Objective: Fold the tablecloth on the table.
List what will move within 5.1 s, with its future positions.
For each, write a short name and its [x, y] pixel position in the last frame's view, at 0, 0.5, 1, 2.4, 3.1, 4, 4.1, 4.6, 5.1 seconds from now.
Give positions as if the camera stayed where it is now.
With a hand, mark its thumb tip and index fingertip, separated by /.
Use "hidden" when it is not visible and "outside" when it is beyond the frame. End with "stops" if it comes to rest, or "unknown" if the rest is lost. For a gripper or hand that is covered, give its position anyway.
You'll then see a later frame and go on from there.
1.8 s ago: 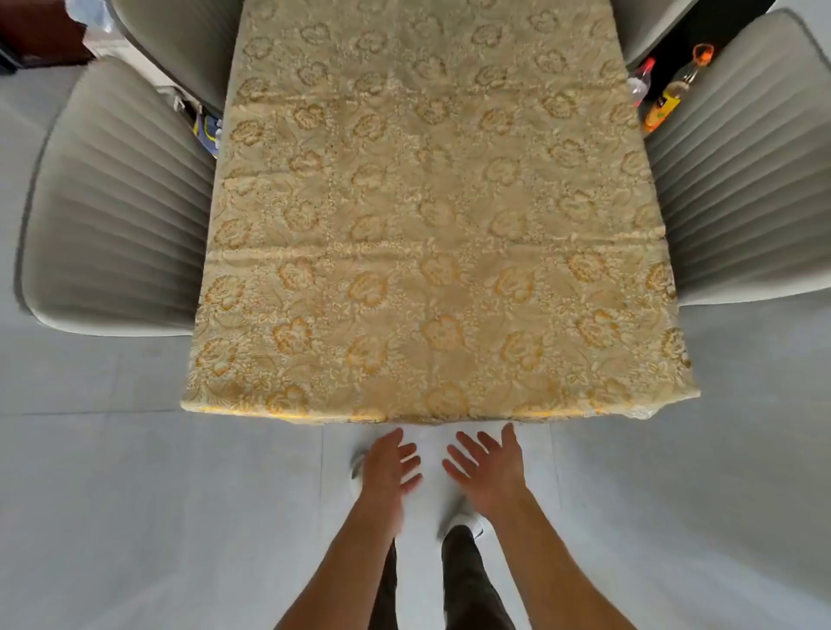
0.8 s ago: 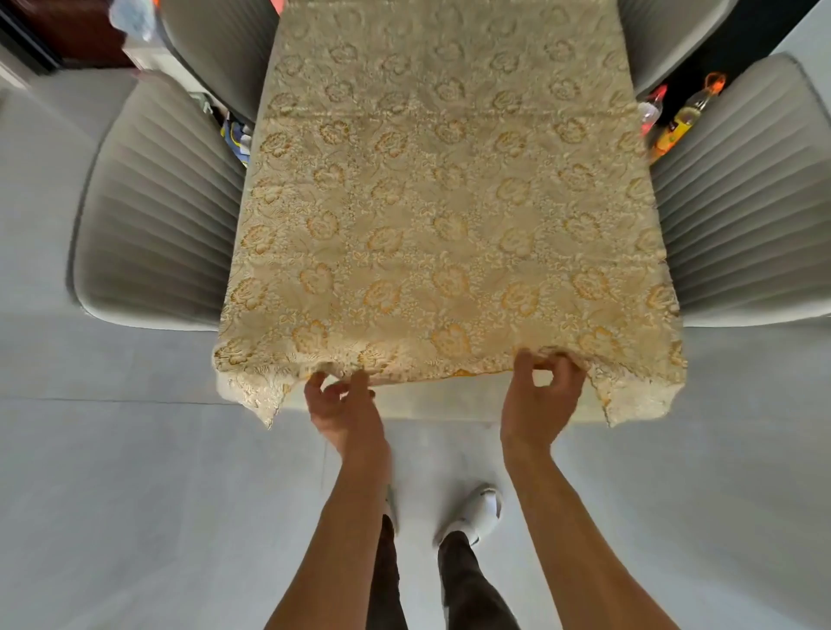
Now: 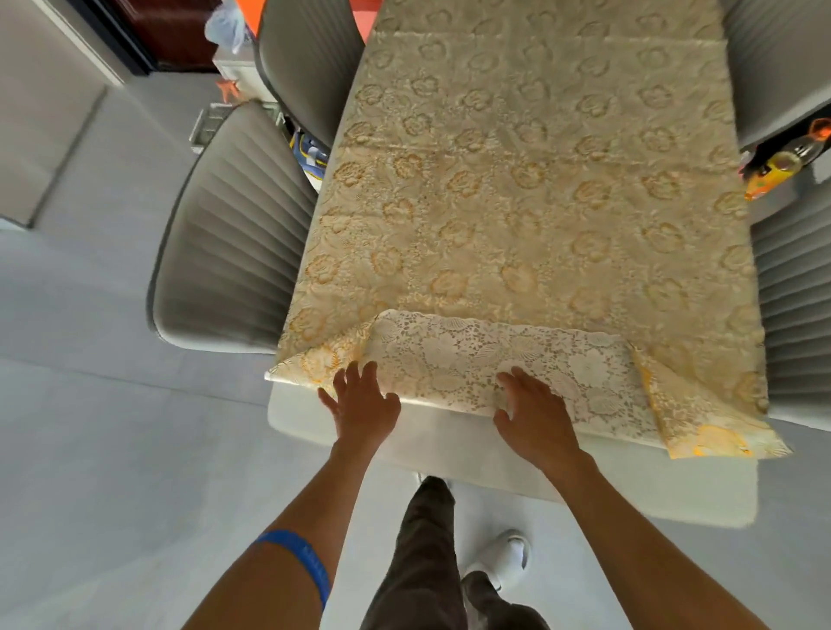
gold and cream floral lace tablecloth: [532, 214] [521, 217] [509, 214] [534, 144] [530, 166] [524, 246] stops
left hand: [389, 394]/[374, 365] [326, 338]/[319, 317] [412, 342]/[408, 294] [452, 312]/[456, 276] [452, 340]/[455, 329] [435, 312]/[451, 269] [438, 311]/[451, 271] [447, 311]/[441, 297] [432, 229]/[424, 202]
right hand: [499, 408]/[500, 371] [473, 357]/[470, 331] [663, 400]/[662, 354] [617, 328]/[595, 290] [637, 387]/[627, 359] [620, 333]/[613, 293] [613, 334]/[612, 296] [610, 338]/[607, 306] [663, 231]/[669, 210]

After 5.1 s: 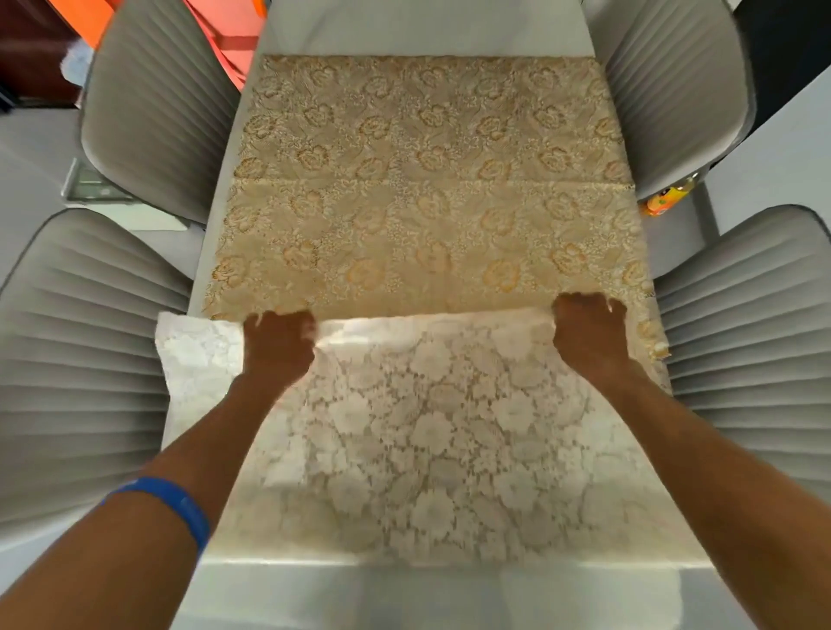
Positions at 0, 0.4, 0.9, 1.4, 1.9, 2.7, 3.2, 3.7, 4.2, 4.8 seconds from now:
gold and cream floral lace tablecloth: [432, 318] [430, 279] [435, 321] [435, 371] [433, 347] [433, 349] [434, 335] [432, 326] [433, 342] [416, 326]
left hand: [315, 341]/[304, 308] [361, 451]/[370, 408] [344, 542]/[354, 527] [362, 373]/[375, 356] [390, 363]/[373, 302] [343, 337]/[354, 332] [331, 245]/[325, 198] [399, 407]/[380, 362] [334, 448]/[324, 396] [275, 320]/[250, 312]
right hand: [560, 323]/[564, 298] [500, 449]/[488, 400] [514, 554]/[519, 546] [508, 374]/[499, 355] [493, 346]/[487, 310] [497, 333]/[488, 306] [540, 239]/[565, 200] [465, 426]/[468, 378] [417, 458]/[428, 398] [342, 419]/[372, 358]

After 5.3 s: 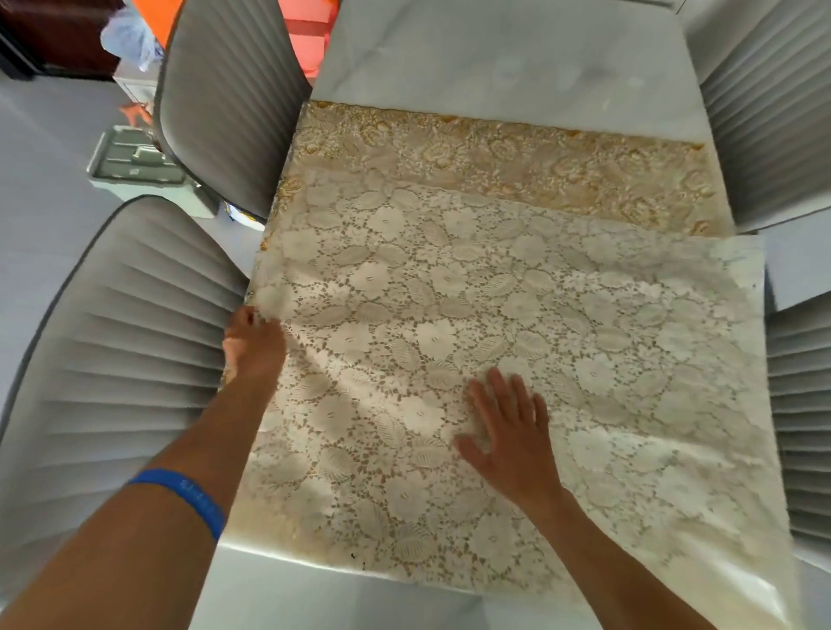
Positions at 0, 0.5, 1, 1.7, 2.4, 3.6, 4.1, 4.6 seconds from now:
gold and cream floral lace tablecloth: [506, 351] [492, 353] [516, 379] [543, 392] [511, 326] [517, 316] [507, 297] [495, 273]
left hand: [281, 323]/[265, 310] [461, 475]/[462, 471] [459, 621]/[456, 606] [512, 382]/[511, 360] [477, 259]/[483, 249] [386, 236]/[400, 216] [408, 183]/[402, 185] [392, 152]/[395, 156]
right hand: [455, 435]/[477, 381] [525, 577]/[525, 530] [614, 624]/[598, 597] [616, 371]/[603, 356] [618, 277]/[618, 257] [669, 247]/[658, 251] [636, 200]/[630, 204] [626, 167]/[623, 167]

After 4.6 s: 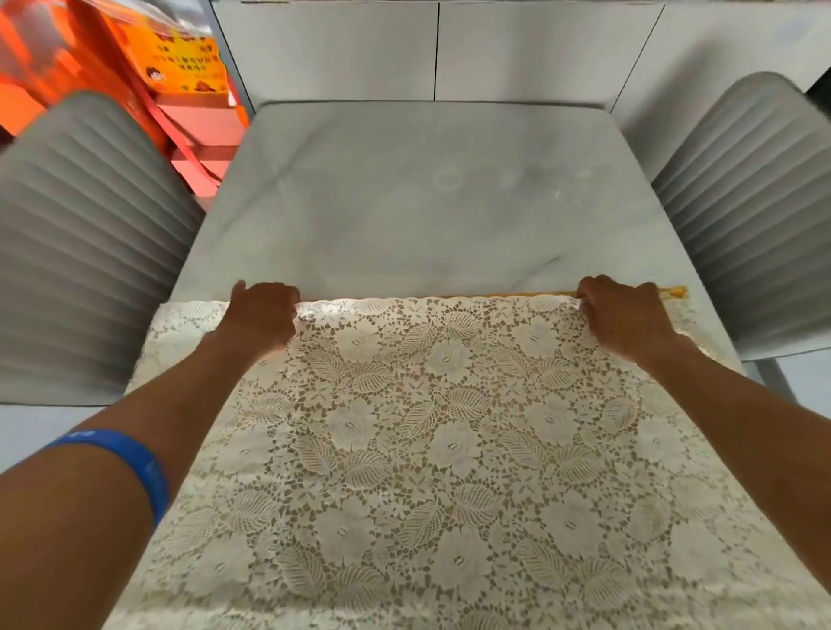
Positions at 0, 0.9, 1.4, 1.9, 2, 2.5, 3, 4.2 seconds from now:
gold and cream floral lace tablecloth: [435, 455] [433, 469] [430, 515] outside outside outside outside outside
left hand: [285, 307]/[293, 307] [335, 341]/[326, 307] [309, 476]/[282, 422] outside/[356, 583] outside outside outside outside
right hand: [585, 297]/[583, 296] [509, 355]/[522, 325] [462, 397]/[477, 355] outside outside outside outside outside

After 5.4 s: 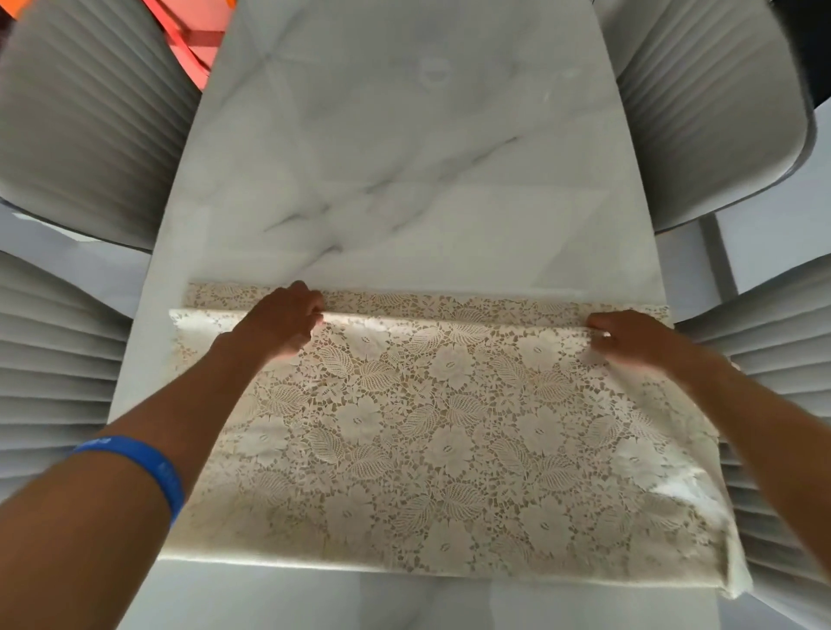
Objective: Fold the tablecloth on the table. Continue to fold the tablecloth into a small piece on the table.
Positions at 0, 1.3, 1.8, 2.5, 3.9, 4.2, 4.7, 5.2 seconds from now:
gold and cream floral lace tablecloth: [441, 435] [431, 413] [391, 525] hidden hidden hidden hidden hidden
left hand: [319, 314]/[318, 312] [181, 462]/[127, 470] [112, 523]/[47, 551] unknown
right hand: [592, 342]/[592, 347] [314, 483]/[307, 444] [218, 475]/[62, 441] unknown

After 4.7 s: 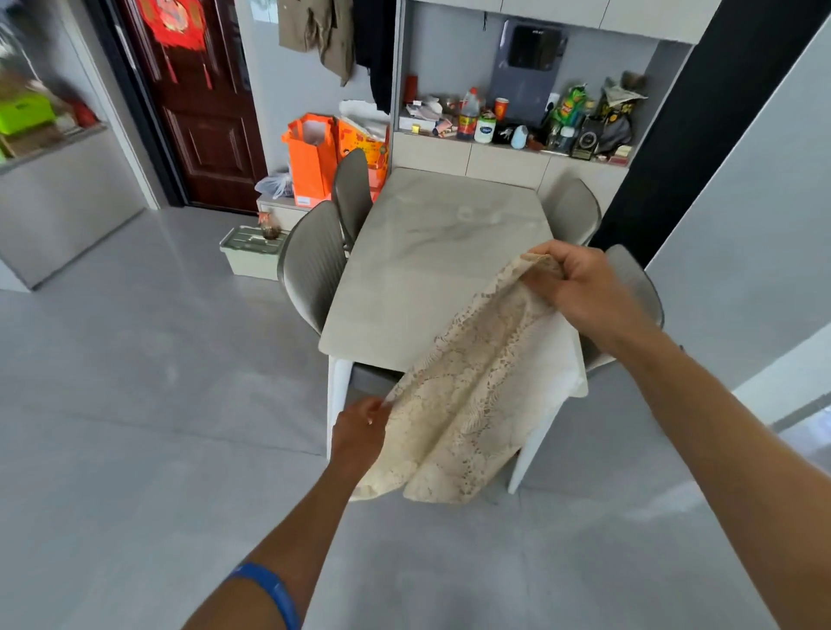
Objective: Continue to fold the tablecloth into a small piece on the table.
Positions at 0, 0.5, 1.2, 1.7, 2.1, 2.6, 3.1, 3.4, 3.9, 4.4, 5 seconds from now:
gold and cream floral lace tablecloth: [467, 390] [508, 443] [484, 467] [483, 465] [429, 475] [472, 507] [454, 512] [469, 543] [459, 511] [447, 450] [432, 424]
left hand: [392, 401]/[389, 415] [430, 426]/[408, 437] [408, 424]/[420, 402] [452, 425]/[447, 425] [390, 428]/[373, 407] [389, 466]/[392, 476] [399, 482]/[388, 479] [394, 512]/[383, 533] [360, 470]/[367, 493] [401, 404]/[385, 394] [452, 374]/[432, 370]
right hand: [526, 266]/[520, 271] [652, 307]/[657, 318] [478, 408]/[487, 403] [466, 446]/[466, 435] [450, 434]/[451, 447] [462, 457]/[484, 469] [484, 484]/[509, 489] [492, 506]/[508, 501] [484, 488]/[501, 499] [496, 445]/[492, 457] [471, 360]/[465, 353]

